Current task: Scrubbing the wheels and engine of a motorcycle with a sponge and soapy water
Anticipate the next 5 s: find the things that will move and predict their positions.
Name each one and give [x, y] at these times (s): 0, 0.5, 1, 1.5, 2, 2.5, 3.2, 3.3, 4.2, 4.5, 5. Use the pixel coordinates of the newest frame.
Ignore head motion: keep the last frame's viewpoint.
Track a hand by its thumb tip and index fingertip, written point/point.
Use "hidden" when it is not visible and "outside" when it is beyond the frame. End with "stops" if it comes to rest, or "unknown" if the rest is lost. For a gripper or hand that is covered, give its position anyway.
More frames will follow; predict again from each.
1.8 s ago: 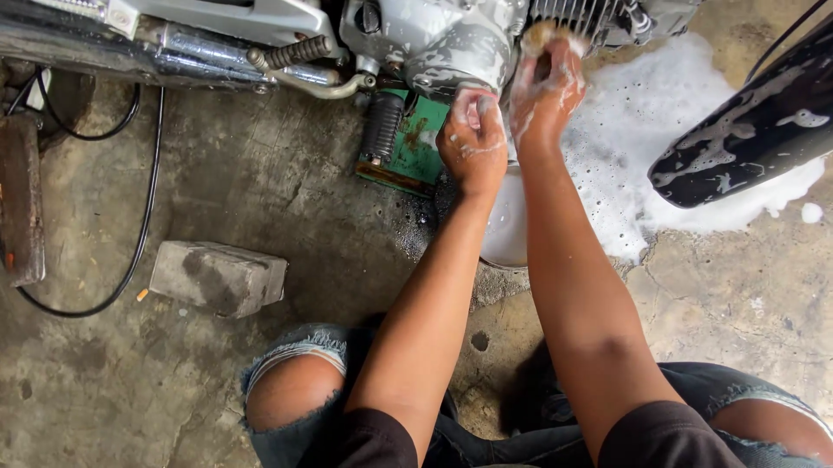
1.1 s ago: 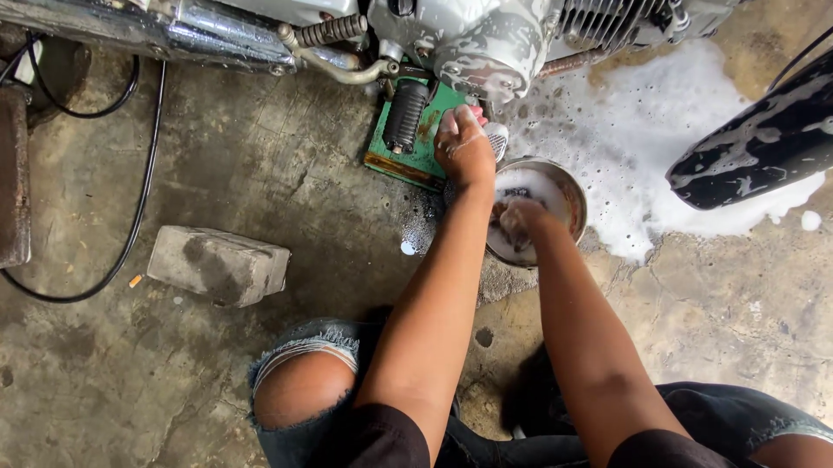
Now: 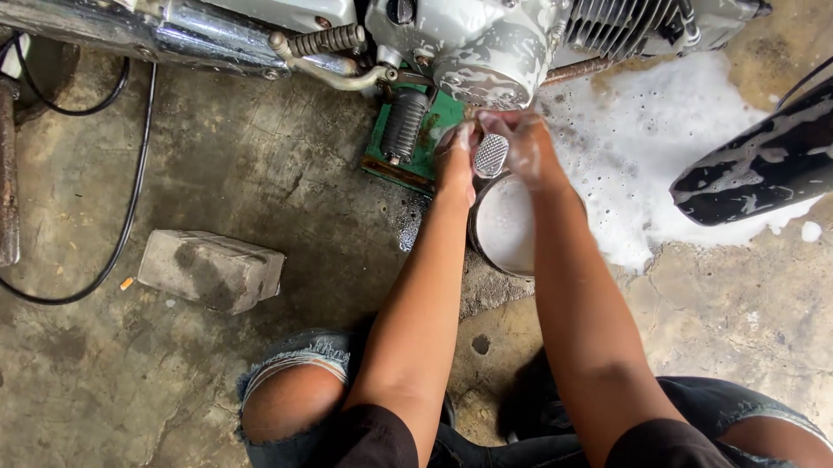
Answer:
yellow-brown sponge: [501, 120] [495, 143] [492, 153] [495, 149] [499, 144] [507, 165] hidden hidden [484, 107] [520, 99] [476, 103]
left hand: [468, 120]/[469, 127] [459, 132]/[462, 131] [471, 159]/[475, 157] [458, 122]/[462, 123] [454, 146]/[457, 149] [494, 190]/[501, 189] [463, 132]/[464, 135] [460, 125]/[465, 128] [470, 130]/[472, 132] [465, 120]/[482, 121] [438, 108]/[448, 110]
right hand: [486, 124]/[480, 123] [510, 153]/[506, 138] [553, 162]/[530, 157] [468, 133]/[463, 124] [493, 161]/[493, 147] [520, 171]/[517, 170] [524, 128]/[519, 128] [506, 134]/[513, 128] [519, 103]/[512, 103] [543, 90]/[521, 101] [468, 129]/[467, 129]

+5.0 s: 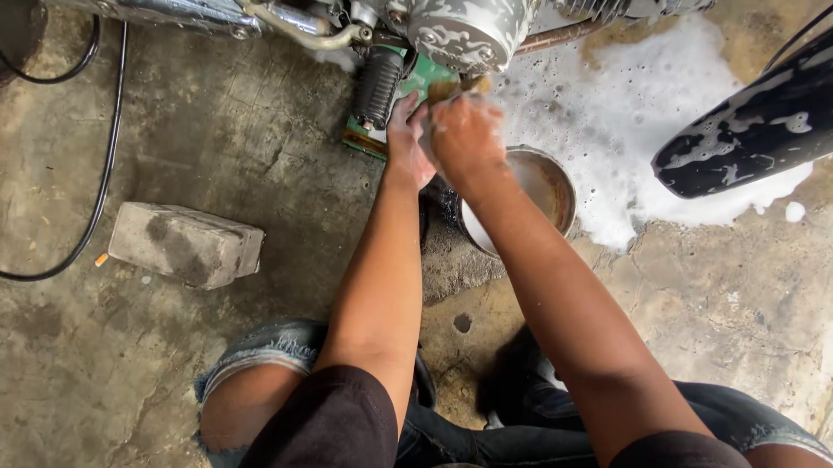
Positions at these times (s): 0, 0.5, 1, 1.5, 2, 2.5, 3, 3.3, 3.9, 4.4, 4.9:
yellow-brown sponge: [456, 90] [457, 135] [492, 176] [459, 85] [485, 91] [525, 63] [510, 72] [504, 62] [467, 71] [418, 46] [392, 39]
left hand: [418, 94]/[429, 96] [460, 120]/[459, 119] [460, 122]/[468, 132] [438, 99]/[452, 95] [450, 86]/[442, 66] [439, 74]/[456, 68] [438, 82]/[447, 76] [429, 81]/[444, 79] [427, 81]/[435, 81] [412, 104]/[417, 88] [399, 91]/[404, 64]
right hand: [447, 117]/[446, 117] [423, 162]/[436, 149] [470, 164]/[482, 159] [477, 89]/[471, 92] [503, 76]/[496, 78] [534, 51]/[527, 59] [505, 87]/[500, 88] [484, 96]/[502, 82] [461, 90]/[449, 87] [400, 104]/[410, 90] [369, 93]/[385, 44]

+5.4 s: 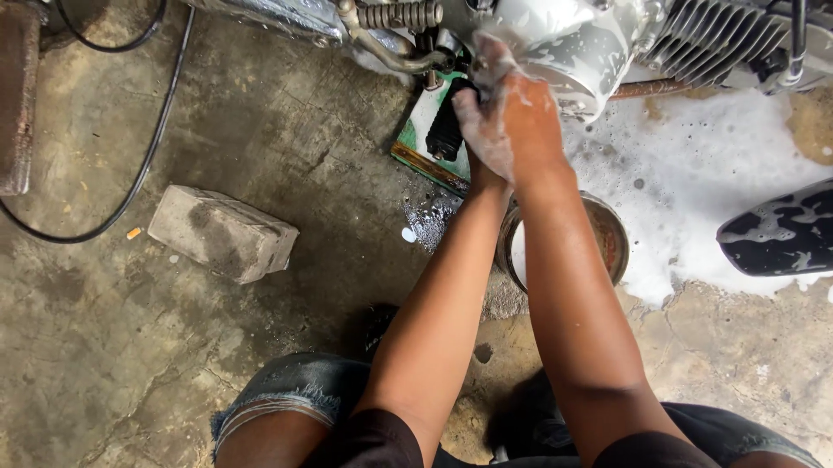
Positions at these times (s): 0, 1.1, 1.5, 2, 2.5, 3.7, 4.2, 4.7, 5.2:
yellow-brown sponge: [495, 58] outside outside outside [499, 21] [503, 30] [505, 22] [497, 26] [461, 5]
left hand: [456, 90]/[482, 58] [533, 56]/[524, 40] [530, 21]/[486, 18] [543, 55]/[540, 21] [471, 26]/[440, 24] [472, 29]/[457, 24] [483, 47]/[459, 38] [508, 41]/[472, 26] [469, 30]/[446, 46]
right hand: [477, 94]/[487, 51] [631, 82]/[620, 20] [630, 81]/[615, 24] [605, 25]/outside outside/[546, 3] [557, 3]/[571, 8] [568, 63]/[541, 45] [574, 72]/[591, 35] [616, 61]/[619, 33]

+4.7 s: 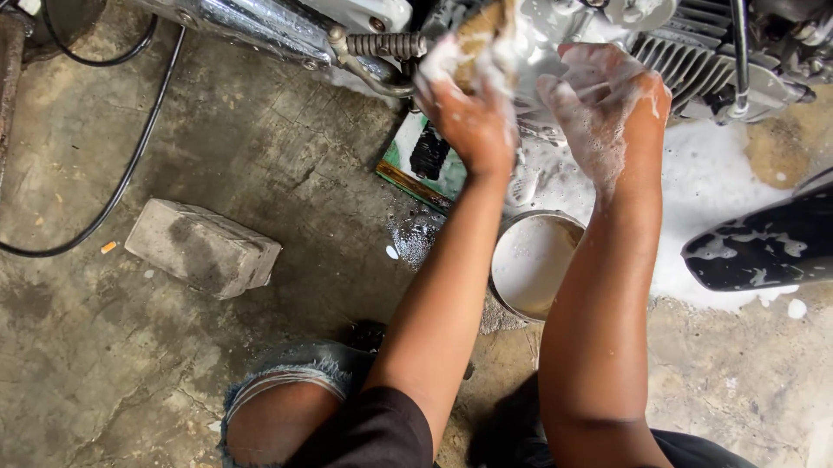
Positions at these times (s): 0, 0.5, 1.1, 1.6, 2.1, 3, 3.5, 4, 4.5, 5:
yellow-brown sponge: [479, 39] [445, 17] [443, 11] [507, 37] [431, 50] [446, 59] [437, 17] [447, 19] [442, 25] [512, 38]
left hand: [490, 54]/[455, 38] [453, 42]/[430, 55] [449, 33]/[431, 37] [489, 83]/[470, 44] [421, 69]/[428, 72] [421, 56]/[422, 56] [431, 20]/[441, 64] [411, 41]/[398, 19] [469, 49]/[456, 41] [549, 87]/[517, 23]
right hand: [552, 87]/[567, 53] [590, 79]/[593, 52] [616, 55]/[609, 37] [621, 69]/[615, 39] [614, 74]/[610, 45] [609, 70]/[602, 42] [620, 76]/[617, 49] [608, 67]/[601, 44] [628, 68]/[623, 50] [647, 60]/[635, 50]

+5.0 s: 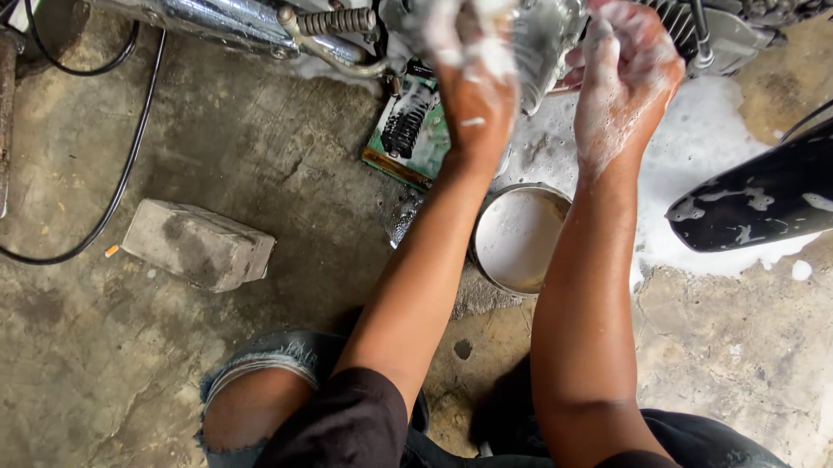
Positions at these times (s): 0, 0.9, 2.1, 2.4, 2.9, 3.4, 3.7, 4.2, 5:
yellow-brown sponge: [471, 18] [531, 25] [444, 39] [365, 27] [476, 100] [504, 194] [479, 214] hidden hidden
round metal bowl of soapy water: [525, 239] [525, 239] [525, 239] [525, 239] [525, 239] [525, 239] [503, 227] [477, 232] [420, 263]
left hand: [516, 65]/[471, 2] [569, 105]/[568, 85] [487, 118]/[451, 65] [400, 70]/[367, 21] [472, 135]/[464, 119] [514, 216]/[514, 202] [496, 227]/[490, 229] [433, 228]/[444, 223] [403, 227]/[407, 219]
right hand: [604, 28]/[592, 19] [596, 40]/[601, 30] [610, 29]/outside [618, 32]/outside [480, 79]/[490, 78] [500, 230]/[511, 161] [513, 224]/[508, 224] [493, 223]/[493, 229] [439, 265]/[448, 262]

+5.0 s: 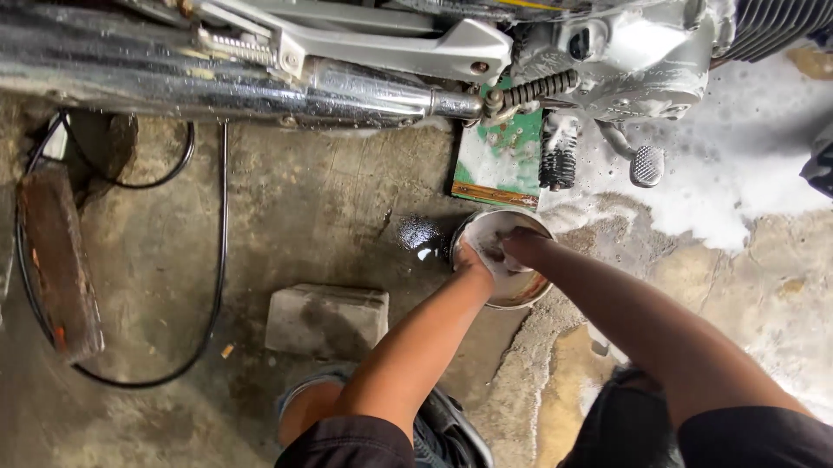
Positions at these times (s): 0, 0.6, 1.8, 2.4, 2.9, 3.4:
round metal bowl of soapy water: [504, 257] [497, 262] outside stops
left hand: [469, 228]/[469, 220] [483, 265]/[478, 252] [616, 35]/outside outside outside outside
right hand: [506, 254]/[513, 249] [477, 252]/[492, 247] outside outside outside outside

